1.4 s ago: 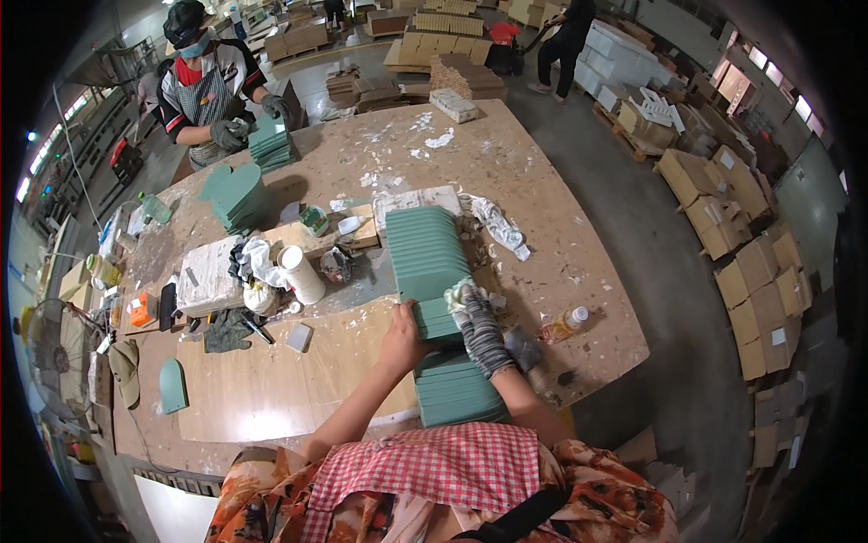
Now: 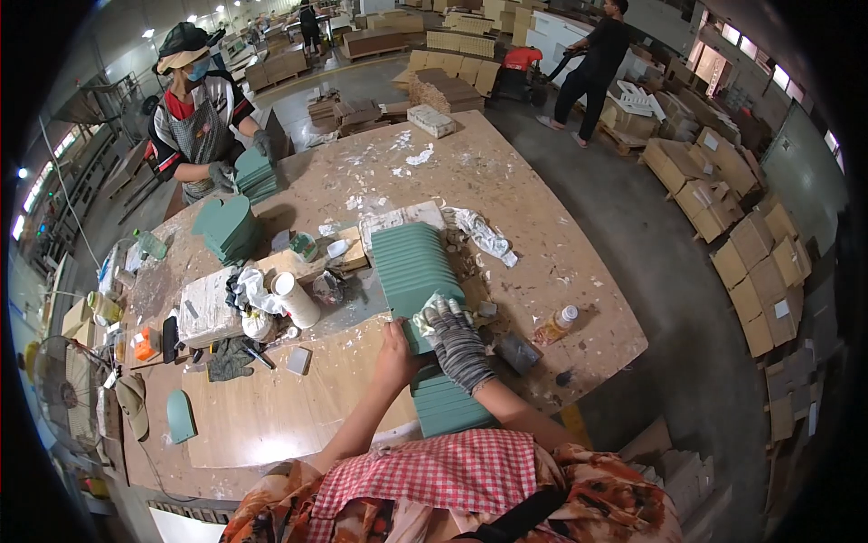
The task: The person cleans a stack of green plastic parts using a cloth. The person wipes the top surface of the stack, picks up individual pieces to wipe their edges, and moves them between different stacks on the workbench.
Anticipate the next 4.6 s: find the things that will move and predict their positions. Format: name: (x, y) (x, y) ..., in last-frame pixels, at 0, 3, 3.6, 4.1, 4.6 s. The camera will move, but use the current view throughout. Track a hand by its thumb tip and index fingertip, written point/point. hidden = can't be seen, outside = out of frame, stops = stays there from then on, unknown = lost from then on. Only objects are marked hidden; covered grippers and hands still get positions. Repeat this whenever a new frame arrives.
white wiping cloth: (433, 314) (448, 309) (418, 318) (444, 305) (383, 328)
bunch of green arched parts: (423, 334) (423, 332) (412, 340) (422, 336) (441, 327)
left hand: (430, 356)/(400, 318) (423, 358)/(398, 318) (416, 363)/(396, 324) (418, 364)/(395, 325) (412, 363)/(409, 340)
right hand: (433, 333)/(426, 310) (450, 326)/(443, 305) (419, 340)/(409, 318) (443, 326)/(435, 302) (385, 347)/(375, 329)

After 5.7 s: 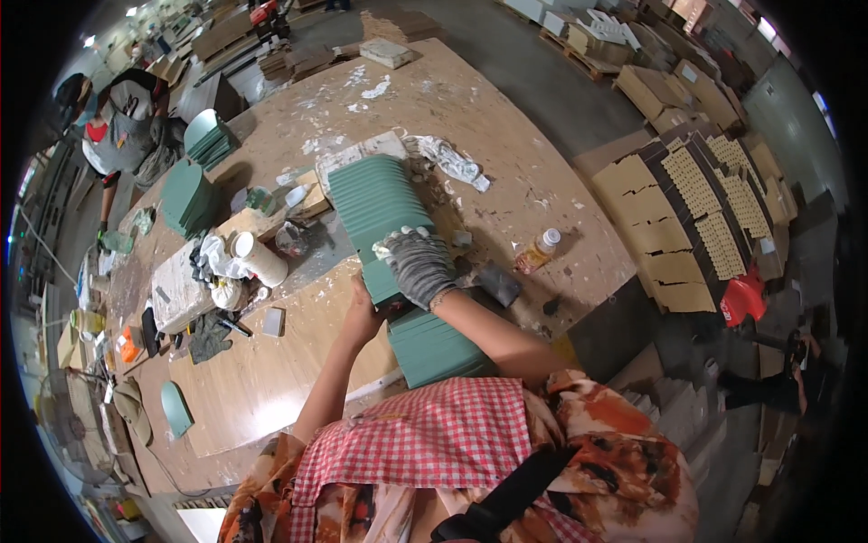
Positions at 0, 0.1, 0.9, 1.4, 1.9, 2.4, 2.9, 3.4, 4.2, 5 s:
white wiping cloth: (395, 244) (371, 253) (439, 231) (391, 252) (463, 228) (532, 215) (534, 222) (589, 234) (549, 223) (400, 211)
bunch of green arched parts: (395, 276) (418, 264) (404, 265) (394, 277) (411, 293) stops
bunch of green arched parts: (384, 217) (384, 217) (384, 217) (384, 217) (384, 217) (393, 215) (395, 226) (390, 235) (391, 238) (375, 246)
white-capped bottle of amber liquid: (537, 251) (537, 251) (537, 251) (537, 251) (537, 251) (527, 248) (525, 252) (563, 220) (528, 255) (528, 258)
left hand: (392, 308)/(364, 268) (391, 307)/(366, 267) (394, 298)/(365, 263) (395, 300)/(368, 264) (359, 285)/(369, 249) (384, 239)/(360, 192) (383, 253)/(363, 211) (386, 261)/(341, 219) (386, 260)/(339, 223) (374, 274)/(344, 241)
right hand: (382, 263)/(376, 253) (365, 267)/(362, 256) (435, 231)/(432, 225) (399, 260)/(390, 241) (459, 233)/(442, 221) (539, 222)/(539, 204) (535, 236)/(538, 219) (585, 226)/(581, 220) (548, 228)/(552, 214) (394, 219)/(389, 205)

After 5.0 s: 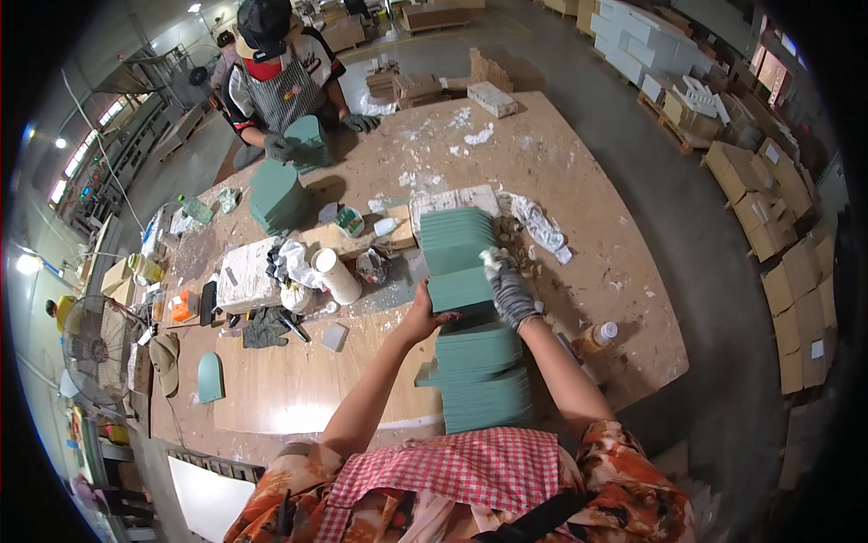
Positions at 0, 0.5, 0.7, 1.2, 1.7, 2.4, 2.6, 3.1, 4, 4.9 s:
white wiping cloth: (492, 262) (434, 275) (478, 257) (441, 271) (437, 274) (468, 264) (444, 271) (472, 268) (438, 279) (489, 263)
bunch of green arched parts: (460, 289) (481, 283) (463, 289) (480, 279) (482, 280) (467, 284) (486, 283) (473, 283) (484, 281) (470, 283)
left hand: (452, 316)/(431, 277) (452, 314)/(436, 271) (460, 315)/(437, 275) (457, 306)/(444, 265) (464, 317)/(457, 275) (462, 314)/(447, 270) (469, 314)/(464, 269) (468, 312)/(456, 267) (464, 312)/(463, 278) (464, 315)/(452, 269)
right hand: (484, 269)/(483, 253) (430, 288)/(433, 262) (468, 273)/(467, 252) (436, 293)/(432, 268) (441, 290)/(444, 276) (467, 275)/(474, 264) (448, 281)/(454, 269) (468, 274)/(471, 265) (443, 288)/(448, 280) (489, 278)/(488, 265)

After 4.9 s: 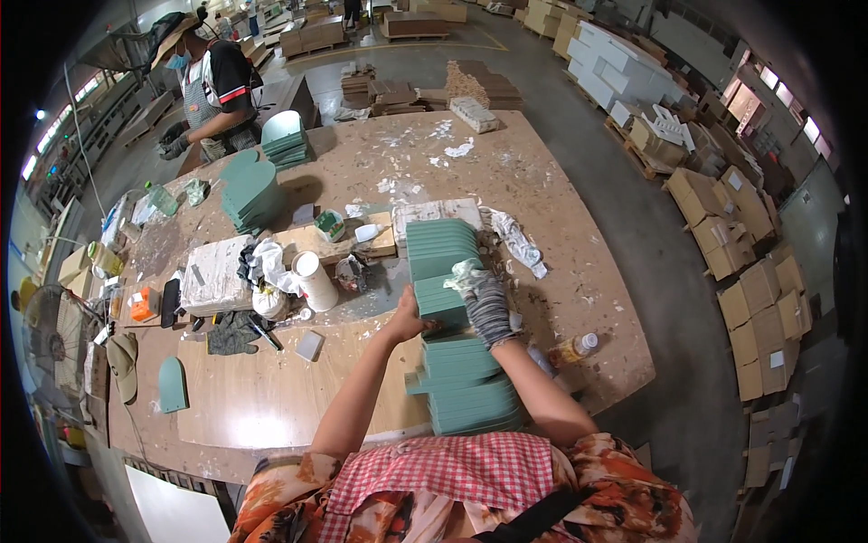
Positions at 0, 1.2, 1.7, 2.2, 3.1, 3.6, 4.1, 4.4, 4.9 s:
white wiping cloth: (462, 277) (459, 278) (438, 285) (414, 297) (468, 271) (446, 273) (406, 287) (450, 273) (417, 288)
right hand: (463, 292)/(460, 279) (456, 285)/(451, 276) (443, 290)/(435, 285) (422, 304)/(421, 297) (465, 268)/(456, 269) (449, 277)/(437, 274) (415, 295)/(408, 286) (459, 283)/(447, 272) (429, 305)/(415, 286)

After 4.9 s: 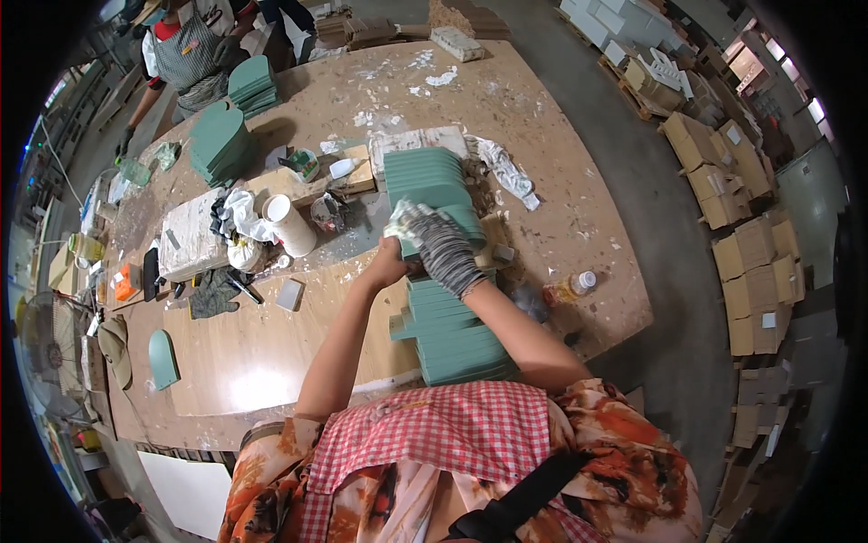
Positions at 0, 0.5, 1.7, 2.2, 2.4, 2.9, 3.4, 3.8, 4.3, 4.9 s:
white wiping cloth: (406, 221) (388, 225) (433, 207) (448, 204) (471, 200) (445, 202) (470, 199) (395, 208) (472, 199) (392, 218)
bunch of green arched parts: (441, 229) (446, 228) (424, 235) (418, 239) (433, 233) (426, 228) (436, 224) (444, 220) (431, 223) (444, 223)
left hand: (419, 267)/(407, 228) (418, 269)/(412, 227) (417, 269)/(399, 221) (405, 273)/(397, 227) (418, 266)/(410, 219) (429, 256)/(416, 213) (421, 250)/(414, 205) (416, 251)/(414, 222) (413, 254)/(407, 208) (412, 246)/(407, 212)
right hand: (419, 239)/(403, 219) (400, 240)/(389, 220) (434, 217)/(430, 202) (452, 212)/(449, 194) (474, 208)/(469, 195) (446, 216)/(437, 197) (468, 214)/(460, 195) (401, 230)/(393, 209) (469, 210)/(459, 189) (404, 244)/(392, 218)

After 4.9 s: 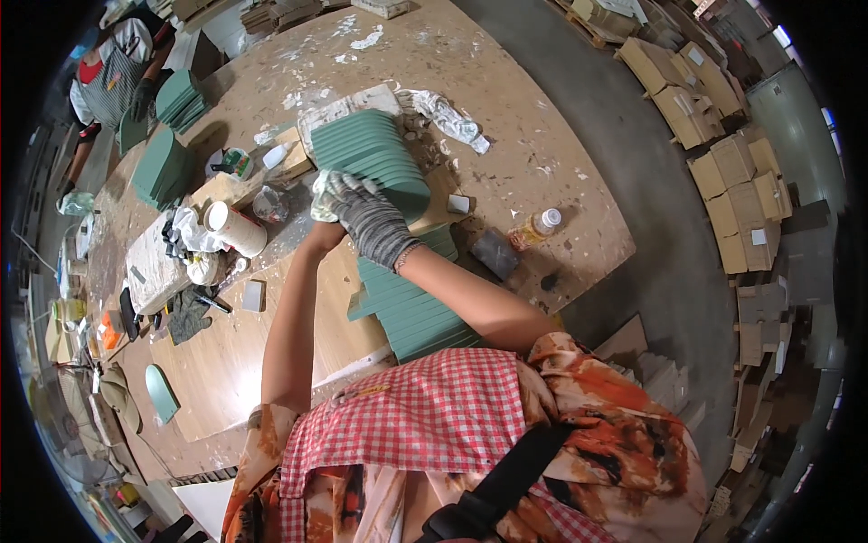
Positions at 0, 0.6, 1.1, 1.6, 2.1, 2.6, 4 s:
white wiping cloth: (327, 195) (445, 170) (328, 209) (416, 160) (366, 166) (393, 155) (361, 207)
bunch of green arched parts: (385, 186) (383, 198) (391, 193) (378, 199) (363, 208) (374, 201) (375, 235)
left hand: (357, 218)/(345, 184) (370, 237)/(349, 192) (367, 245)/(355, 201) (367, 239)/(345, 196) (364, 239)/(339, 195) (372, 240)/(346, 194) (334, 213)/(357, 199)
right hand: (345, 219)/(327, 195) (447, 173)/(439, 165) (342, 233)/(327, 213) (416, 172)/(412, 162) (368, 192)/(365, 172) (398, 163)/(388, 149) (367, 232)/(358, 202)

